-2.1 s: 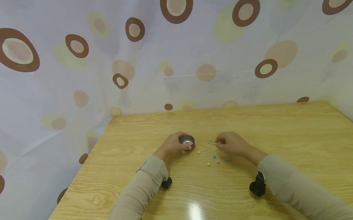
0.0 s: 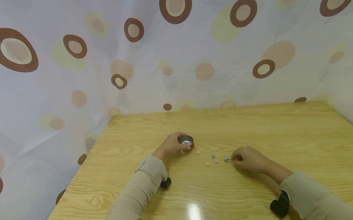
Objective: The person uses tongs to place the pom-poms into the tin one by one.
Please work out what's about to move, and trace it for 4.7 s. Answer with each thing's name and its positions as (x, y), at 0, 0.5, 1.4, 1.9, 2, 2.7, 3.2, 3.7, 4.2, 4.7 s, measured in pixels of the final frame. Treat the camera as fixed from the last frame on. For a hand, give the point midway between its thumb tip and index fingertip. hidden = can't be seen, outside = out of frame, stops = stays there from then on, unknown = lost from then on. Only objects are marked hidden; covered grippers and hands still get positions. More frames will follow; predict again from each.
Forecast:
small metal tweezers: (231, 160) (227, 157) (213, 141) (202, 140) (200, 139) (194, 140) (195, 140) (203, 142) (213, 145) (218, 154)
blue pom-pom: (226, 160) (222, 156) (209, 140) (198, 138) (195, 138) (188, 139) (185, 142) stops
right hand: (233, 160) (231, 156) (217, 141) (206, 140) (204, 140) (196, 140) (198, 140) (208, 142) (217, 146) (222, 155)

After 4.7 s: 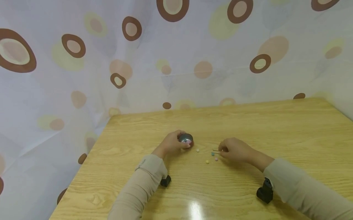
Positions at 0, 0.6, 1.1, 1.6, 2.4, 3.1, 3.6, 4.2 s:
small metal tweezers: (218, 152) (218, 153) (217, 154) (218, 153) (211, 145) (202, 136) (197, 134) (197, 135)
blue pom-pom: (213, 155) (213, 155) (213, 154) (213, 153) (206, 144) (197, 135) (192, 134) (191, 136)
right hand: (221, 151) (222, 153) (222, 154) (222, 153) (215, 145) (205, 136) (201, 135) (200, 135)

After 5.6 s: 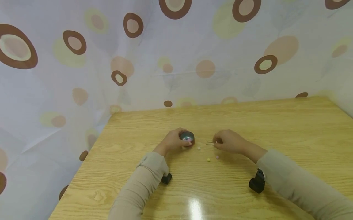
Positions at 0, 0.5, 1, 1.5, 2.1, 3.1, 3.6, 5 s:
small metal tweezers: (211, 144) (218, 150) (222, 154) (222, 157) (221, 156) (206, 138) (200, 134) (198, 137)
pink pom-pom: (217, 157) (217, 157) (217, 157) (217, 158) (216, 157) (201, 136) (196, 133) (188, 140)
right hand: (216, 143) (222, 149) (227, 154) (226, 157) (225, 156) (211, 138) (205, 135) (204, 138)

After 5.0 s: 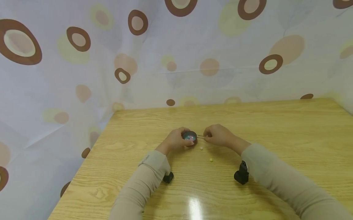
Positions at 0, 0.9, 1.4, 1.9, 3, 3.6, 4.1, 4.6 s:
small metal tweezers: (202, 136) (214, 151) (216, 158) (216, 161) (209, 146) (200, 138) (198, 136) (201, 138)
yellow pom-pom: (211, 159) (211, 159) (211, 159) (211, 160) (204, 145) (195, 136) (194, 139) (194, 139)
right hand: (207, 137) (218, 150) (221, 158) (221, 160) (214, 146) (205, 137) stops

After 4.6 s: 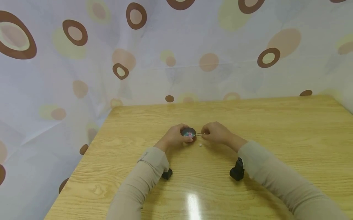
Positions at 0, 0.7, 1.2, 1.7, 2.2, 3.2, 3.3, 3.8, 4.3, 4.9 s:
small metal tweezers: (200, 134) (206, 143) (205, 145) (206, 140) (202, 134) (200, 132) (201, 132) (214, 135) (220, 137) (219, 138)
cream white pom-pom: (200, 145) (200, 145) (201, 145) (201, 140) (198, 132) hidden hidden hidden hidden hidden
right hand: (205, 134) (212, 143) (211, 145) (210, 141) (207, 134) (204, 133) (206, 132) (218, 135) (225, 138) (225, 139)

